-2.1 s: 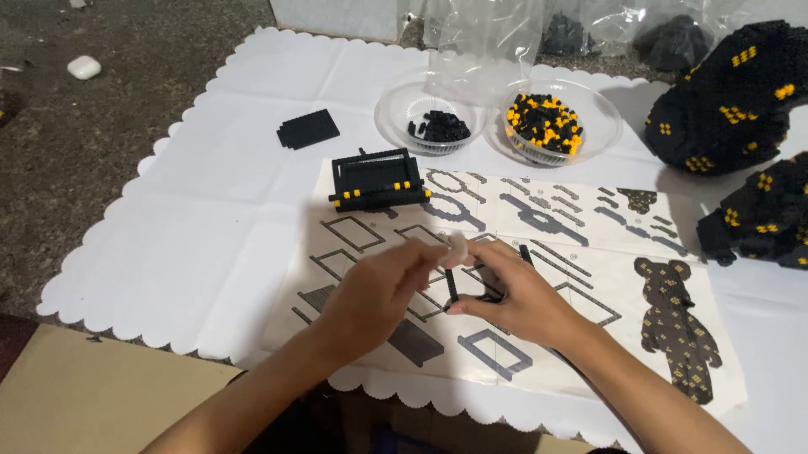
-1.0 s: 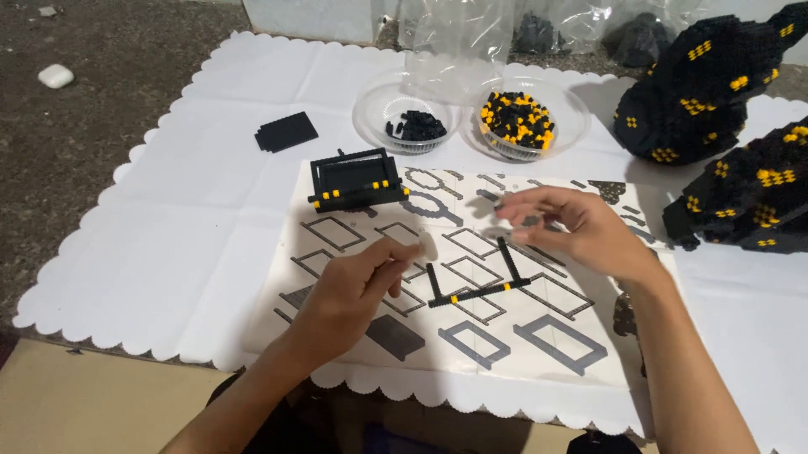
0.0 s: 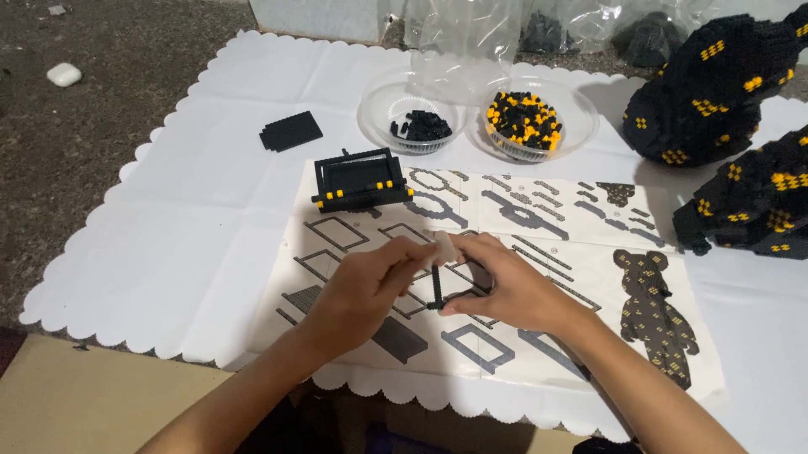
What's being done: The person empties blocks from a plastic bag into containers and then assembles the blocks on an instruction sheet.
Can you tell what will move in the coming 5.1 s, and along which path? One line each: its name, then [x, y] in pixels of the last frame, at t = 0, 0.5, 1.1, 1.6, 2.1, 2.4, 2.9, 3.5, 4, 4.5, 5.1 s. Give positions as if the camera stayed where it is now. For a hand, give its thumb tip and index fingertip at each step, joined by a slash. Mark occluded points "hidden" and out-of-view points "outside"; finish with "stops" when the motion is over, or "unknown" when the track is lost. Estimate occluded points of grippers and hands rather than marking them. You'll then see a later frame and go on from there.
U-shaped black and yellow block frame: [465, 295] [461, 293] [462, 295] [463, 296] [462, 295] [462, 295] [481, 284] [486, 267] [476, 222] [480, 206] [476, 226]
small white mallet: [437, 252] [434, 271] [434, 276] [437, 279] [432, 269] [439, 265] hidden hidden [263, 282] stops
left hand: [412, 271]/[429, 269] [420, 272]/[434, 272] [417, 284]/[434, 268] [414, 292]/[430, 279] [412, 277]/[424, 273] [415, 281]/[426, 275] [330, 239]/[340, 234] [442, 252]/[445, 236] [432, 199]/[428, 185] [421, 181]/[426, 172] [428, 193]/[432, 182]
right hand: [441, 312]/[437, 238] [442, 313]/[437, 236] [444, 313]/[437, 238] [442, 311]/[430, 237] [444, 312]/[439, 239] [442, 312]/[436, 237] [453, 297]/[447, 214] [459, 276]/[469, 193] [469, 238]/[490, 184] [486, 220]/[497, 194] [533, 192]/[524, 191]

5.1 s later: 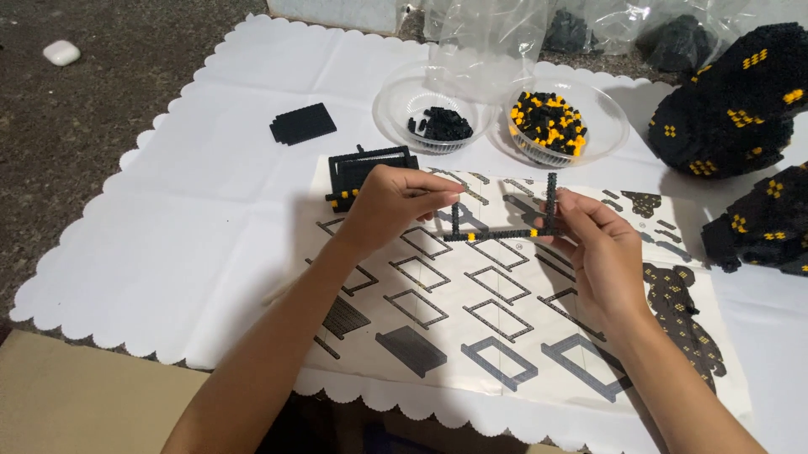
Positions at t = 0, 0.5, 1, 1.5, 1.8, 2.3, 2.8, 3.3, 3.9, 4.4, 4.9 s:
U-shaped black and yellow block frame: [502, 235] [501, 236] [498, 234] [500, 233] [500, 234] [499, 233] [496, 258] [497, 267] [495, 264] [495, 265] [473, 266]
tiny black block: hidden hidden hidden hidden hidden hidden hidden hidden hidden [574, 106] [535, 205]
left hand: [454, 198]/[458, 186] [452, 197]/[457, 186] [451, 195]/[454, 182] [451, 198]/[456, 186] [452, 199]/[457, 186] [460, 209]/[461, 189] [461, 224]/[467, 207] [468, 228]/[471, 217] [467, 223]/[469, 213] [466, 222]/[470, 212] [474, 212]/[495, 204]
right hand: [565, 201]/[553, 199] [561, 202]/[547, 200] [552, 211]/[545, 198] [557, 213]/[547, 198] [558, 214]/[547, 197] [559, 215]/[548, 199] [565, 204]/[562, 187] [599, 111]/[599, 100] [576, 119]/[570, 110] [582, 106]/[582, 101] [546, 210]/[544, 200]

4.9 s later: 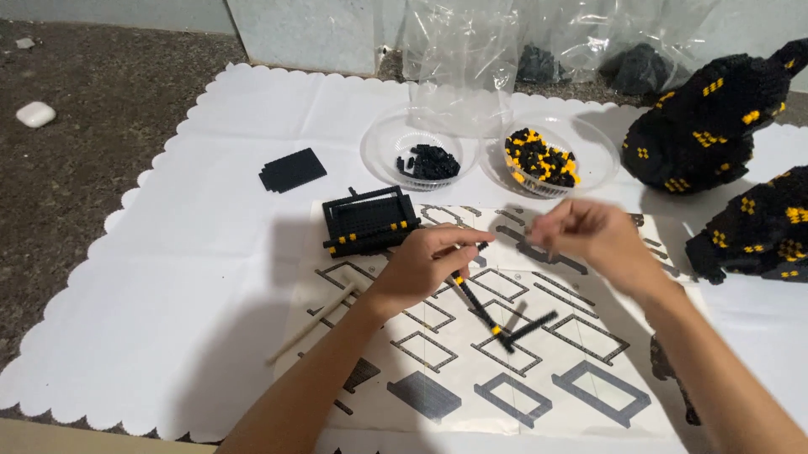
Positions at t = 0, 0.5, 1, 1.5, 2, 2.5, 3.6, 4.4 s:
U-shaped black and yellow block frame: [477, 305] [454, 324] [456, 324] [455, 327] [452, 327] [451, 330] [489, 276] [500, 268]
tiny black block: [529, 237] [503, 271] [507, 275] [508, 282] [506, 283] [506, 284] hidden hidden
left hand: [474, 252]/[492, 241] [493, 275]/[499, 263] [502, 273]/[507, 264] [504, 279]/[509, 274] [502, 281]/[508, 275] [502, 282]/[507, 278] [467, 238]/[458, 213] [468, 236]/[460, 221]
right hand: [541, 242]/[538, 232] [517, 278]/[503, 268] [519, 271]/[507, 283] [514, 276]/[505, 289] [515, 276]/[506, 289] [514, 279]/[505, 290] [527, 282]/[522, 252] [537, 279]/[534, 249]

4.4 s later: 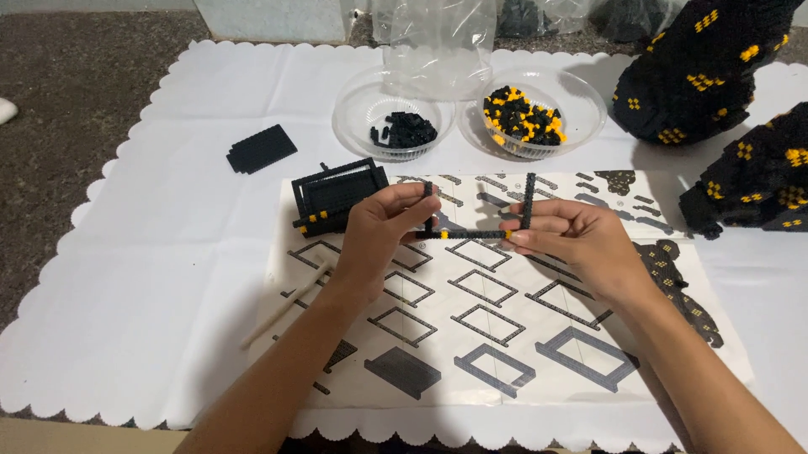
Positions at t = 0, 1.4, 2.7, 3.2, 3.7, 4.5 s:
left hand: [439, 202]/[433, 188] [426, 209]/[428, 197] [428, 209]/[429, 196] [438, 218]/[438, 207] [432, 211]/[433, 199] [426, 204]/[427, 193]
right hand: [516, 243]/[513, 213] [524, 235]/[522, 221] [528, 227]/[516, 212] [540, 204]/[530, 214] [530, 223]/[528, 202] [534, 239]/[517, 207]

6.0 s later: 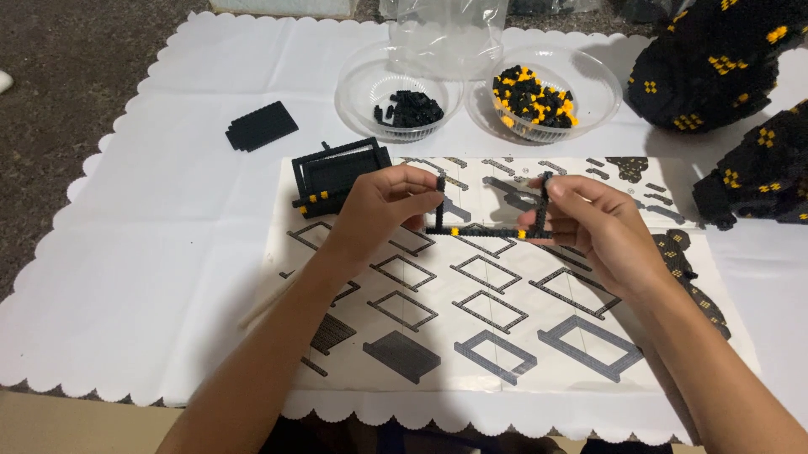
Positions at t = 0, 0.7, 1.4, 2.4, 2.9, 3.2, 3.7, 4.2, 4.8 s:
U-shaped black and yellow block frame: [489, 232] [485, 230] [486, 232] [486, 294] [495, 296] [495, 299] [503, 301] [497, 308] [492, 307]
small white mallet: [264, 306] [264, 306] [264, 306] [422, 285] [449, 253] [463, 264] [445, 252] [406, 271] [382, 261]
left hand: [440, 197]/[441, 188] [438, 195]/[439, 184] [444, 202]/[442, 193] [398, 282]/[404, 269] [420, 272]/[432, 255] [430, 273]/[434, 264] [418, 260]/[428, 250] [387, 261]/[388, 234] [368, 255]/[382, 239]
right hand: [554, 187]/[532, 192] [541, 206]/[529, 190] [540, 207]/[529, 189] [452, 319]/[444, 226] [455, 320]/[465, 203] [456, 322]/[472, 202] [473, 320]/[464, 212] [460, 327]/[453, 228] [454, 326]/[449, 228]

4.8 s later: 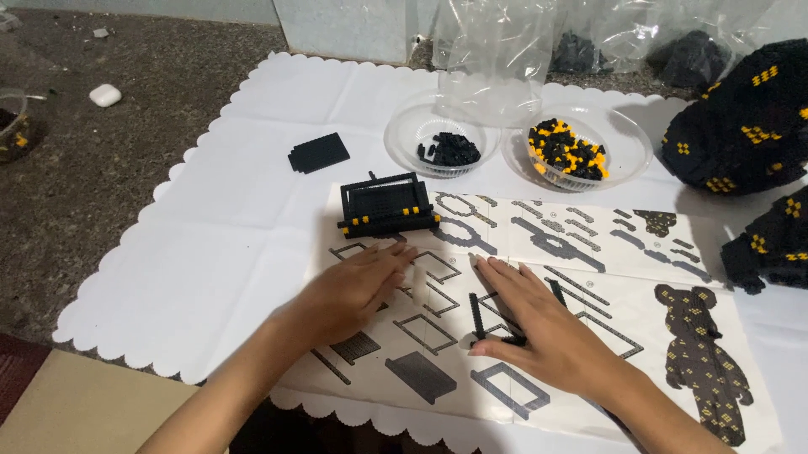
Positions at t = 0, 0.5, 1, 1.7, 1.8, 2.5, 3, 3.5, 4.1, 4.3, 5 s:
U-shaped black and yellow block frame: [510, 339] [506, 338] [504, 336] [511, 324] [514, 322] [540, 290] [514, 294] [512, 292] [513, 292] [514, 300] [493, 310]
small white mallet: [414, 282] [385, 274] [342, 277] stops
tiny black block: hidden hidden hidden hidden hidden hidden hidden hidden [484, 121] [520, 190] [529, 245]
left hand: [401, 277]/[414, 264] [383, 255]/[395, 254] [417, 261]/[428, 238] [456, 253]/[454, 245] [480, 244]/[477, 241] [507, 264]/[505, 265] [494, 244]/[490, 247] [487, 244]/[488, 245] [494, 245]/[493, 245] [495, 248]/[502, 242] [504, 266]/[515, 248]
right hand: [472, 352]/[476, 261] [469, 352]/[473, 261] [466, 350]/[473, 260] [468, 336]/[471, 264] [469, 333]/[474, 264] [500, 291]/[533, 230] [468, 135]/[463, 132] [464, 152]/[455, 141] [488, 122]/[487, 119] [526, 188]/[519, 184] [542, 255]/[531, 246]

